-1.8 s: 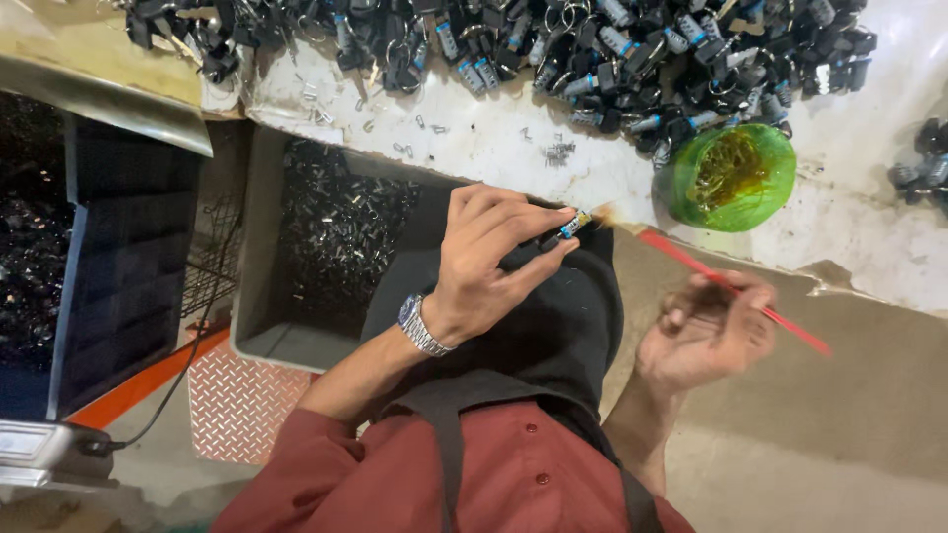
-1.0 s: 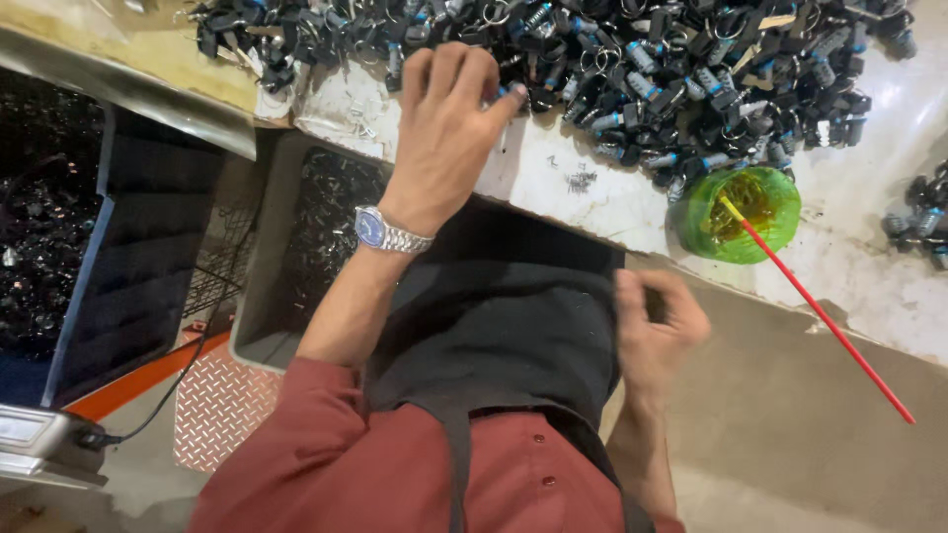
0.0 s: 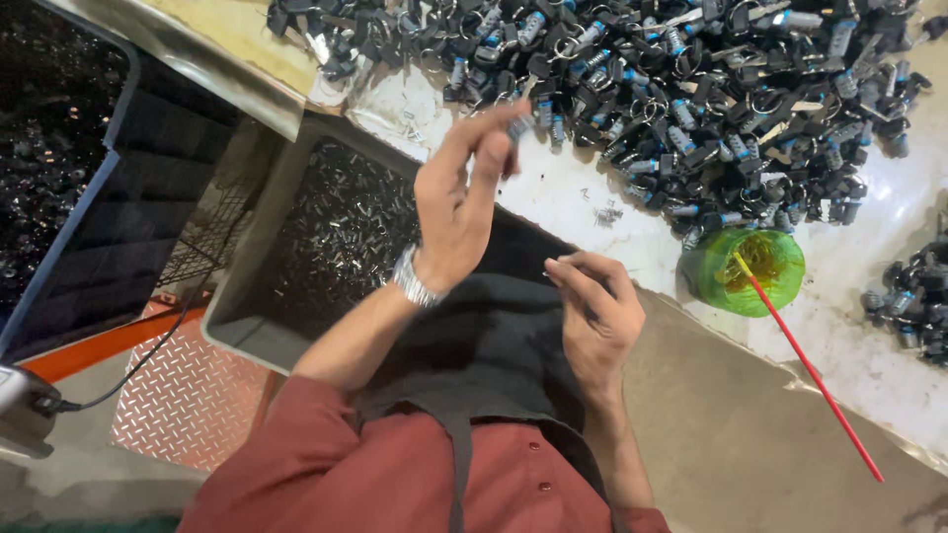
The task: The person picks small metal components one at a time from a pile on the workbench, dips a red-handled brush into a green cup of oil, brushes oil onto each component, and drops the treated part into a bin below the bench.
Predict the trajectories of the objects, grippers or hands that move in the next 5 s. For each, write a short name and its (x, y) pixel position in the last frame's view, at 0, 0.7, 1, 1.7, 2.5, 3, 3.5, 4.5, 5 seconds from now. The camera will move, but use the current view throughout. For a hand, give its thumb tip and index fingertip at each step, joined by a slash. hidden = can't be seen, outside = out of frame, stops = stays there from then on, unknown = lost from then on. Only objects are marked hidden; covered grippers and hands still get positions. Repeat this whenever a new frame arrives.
red-handled brush: (807, 366) (807, 366) (807, 366) (769, 371) (789, 344) (744, 262) stops
blue-banded lock cylinder with keys: (517, 127) (600, 287) (607, 296) (628, 282) hidden hidden hidden hidden hidden
blue-banded lock cylinder with keys: hidden hidden hidden hidden hidden (497, 119) (483, 174) (594, 253) (610, 273)
left hand: (503, 143)/(516, 107) (591, 305)/(605, 275) (595, 308)/(612, 285) (613, 296)/(625, 268) (494, 230)/(507, 207) (497, 136)/(487, 111) (483, 192)/(487, 158) (567, 285)/(593, 268) (591, 289)/(608, 267)
right hand: (560, 276)/(557, 263) (608, 295)/(622, 290) (612, 299)/(634, 300) (807, 405)/(774, 382) (778, 345)/(768, 349) (513, 239)/(536, 194) (542, 239)/(548, 232) (597, 246)/(604, 227) (628, 260)/(630, 244)

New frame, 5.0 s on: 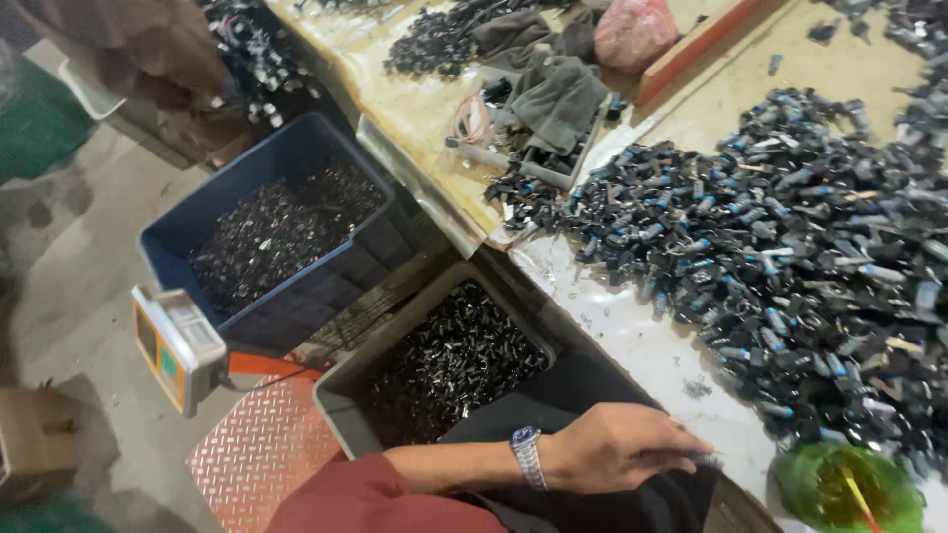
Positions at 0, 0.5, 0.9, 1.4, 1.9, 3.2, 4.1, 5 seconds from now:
red-handled brush: (868, 514) outside outside outside outside stops
blue-banded lock cylinder with keys: (704, 457) (680, 432) (694, 449) hidden hidden hidden hidden hidden
blue-banded lock cylinder with keys: hidden hidden hidden hidden hidden (647, 382) (671, 453) (685, 411)
left hand: (682, 468)/(702, 450) (674, 449)/(678, 423) (679, 463)/(689, 434) (577, 374)/(592, 358) (646, 317)/(672, 315) (641, 388)/(646, 376) (659, 457)/(684, 432) (688, 435)/(695, 406)
right hand: (734, 480)/(739, 465) outside outside outside (673, 456)/(696, 437) (705, 434)/(707, 430) (696, 456)/(699, 455) (707, 482)/(712, 487)

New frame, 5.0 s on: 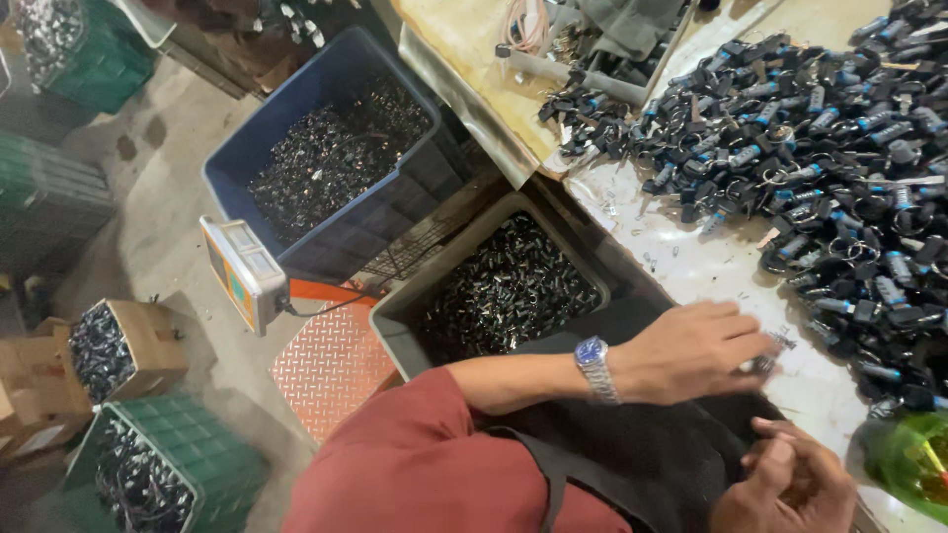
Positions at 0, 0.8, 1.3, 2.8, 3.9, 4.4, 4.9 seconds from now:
blue-banded lock cylinder with keys: (761, 360) (775, 424) (767, 398) hidden hidden hidden hidden
blue-banded lock cylinder with keys: hidden hidden hidden (802, 265) (780, 362) (781, 396) (783, 397)
left hand: (761, 385)/(774, 355) (740, 438)/(778, 413) (742, 407)/(781, 388) (783, 277)/(777, 255) (764, 376)/(786, 351) (765, 411)/(785, 384) (754, 409)/(794, 399)
right hand: (777, 435)/(782, 440) (773, 438)/(784, 436) outside (778, 441)/(807, 432) (822, 382)/(833, 377) (799, 410)/(819, 398) (781, 418)/(800, 413)

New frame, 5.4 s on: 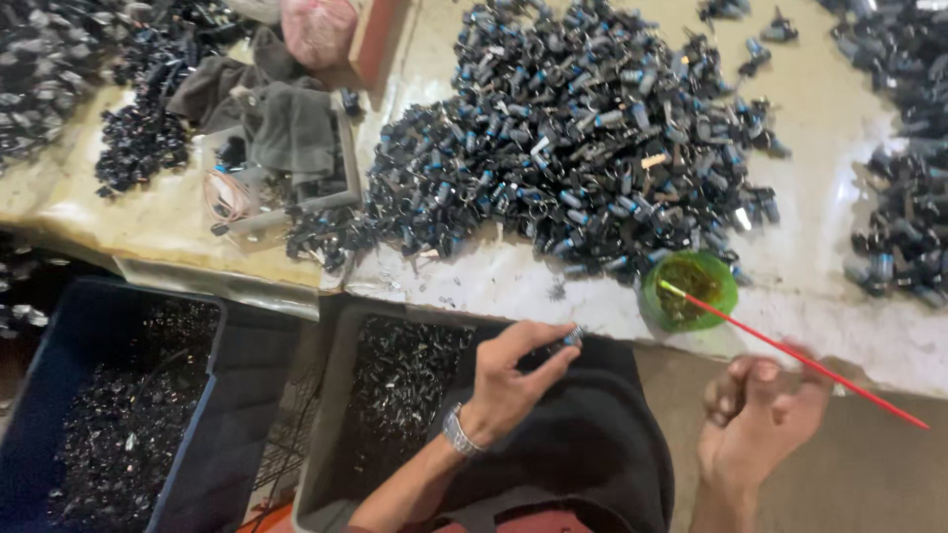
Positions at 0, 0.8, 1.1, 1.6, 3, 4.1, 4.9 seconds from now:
red-handled brush: (794, 354) (703, 381) (770, 350) (792, 371) hidden (735, 333) (700, 370)
blue-banded lock cylinder with keys: (569, 341) (559, 347) (459, 332) hidden hidden hidden hidden
blue-banded lock cylinder with keys: hidden hidden hidden (460, 245) (546, 322) (542, 325) (563, 338)
left hand: (572, 354)/(569, 327) (563, 361)/(553, 331) (479, 351)/(465, 325) (464, 256)/(451, 248) (546, 349)/(542, 323) (545, 348)/(541, 322) (561, 356)/(551, 328)
right hand: (757, 364)/(761, 359) (786, 399)/(750, 398) (812, 372)/(796, 364) (630, 373)/(631, 359) (566, 278)/(561, 272) (740, 346)/(705, 362) (770, 389)/(729, 388)

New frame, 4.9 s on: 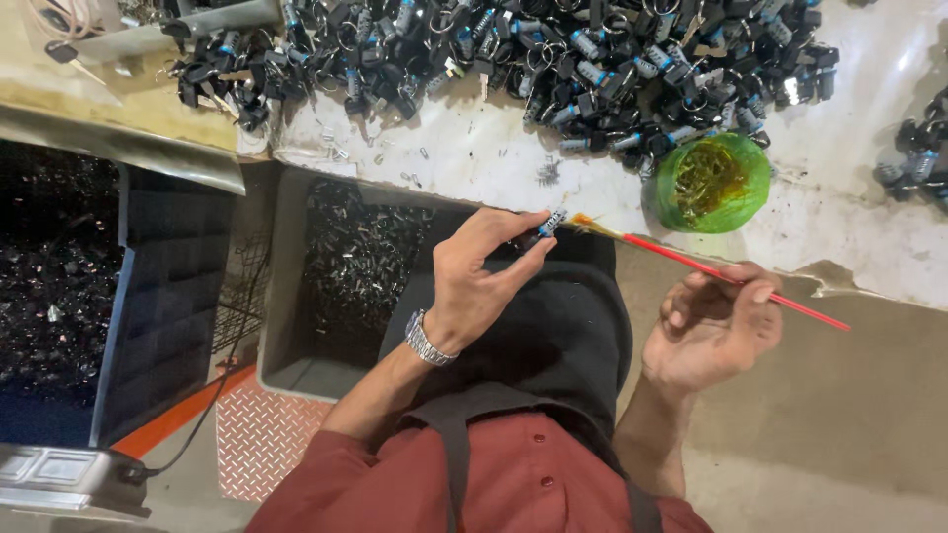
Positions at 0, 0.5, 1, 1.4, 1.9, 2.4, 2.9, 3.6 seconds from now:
red-handled brush: (709, 271) (783, 249) (801, 254) (801, 254) (801, 254) (801, 254) (801, 254) (771, 285)
blue-banded lock cylinder with keys: hidden hidden hidden (423, 108) (559, 218) (566, 231) (543, 230) (563, 236)
left hand: (546, 244)/(539, 211) (484, 235)/(463, 207) (452, 111)/(441, 100) (443, 122)/(441, 124) (553, 240)/(557, 200) (558, 258)/(560, 222) (547, 250)/(546, 216) (560, 255)/(555, 223)
right hand: (773, 291)/(724, 285) (778, 256)/(787, 255) (559, 218)/(588, 181) (556, 232)/(558, 202) (588, 228)/(593, 211) (586, 234)/(593, 222) (757, 267)/(775, 248) (819, 302)/(784, 290)

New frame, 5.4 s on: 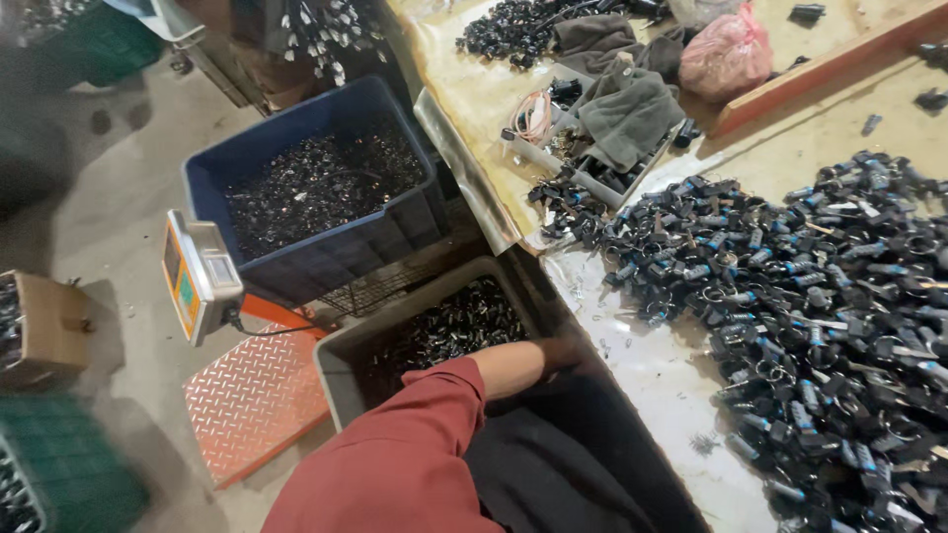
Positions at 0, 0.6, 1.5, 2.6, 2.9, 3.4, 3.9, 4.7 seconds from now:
blue-banded lock cylinder with keys: hidden hidden hidden hidden (703, 359) (710, 450) outside (708, 506)
blue-banded lock cylinder with keys: hidden hidden hidden (679, 359) (673, 364) (664, 373) stops
left hand: (595, 373)/(597, 369) (586, 372)/(589, 369) (562, 382)/(566, 377) (693, 386)/(693, 350) (707, 366)/(700, 347) (687, 445)/(707, 432) outside/(712, 526) (691, 511)/(717, 489)

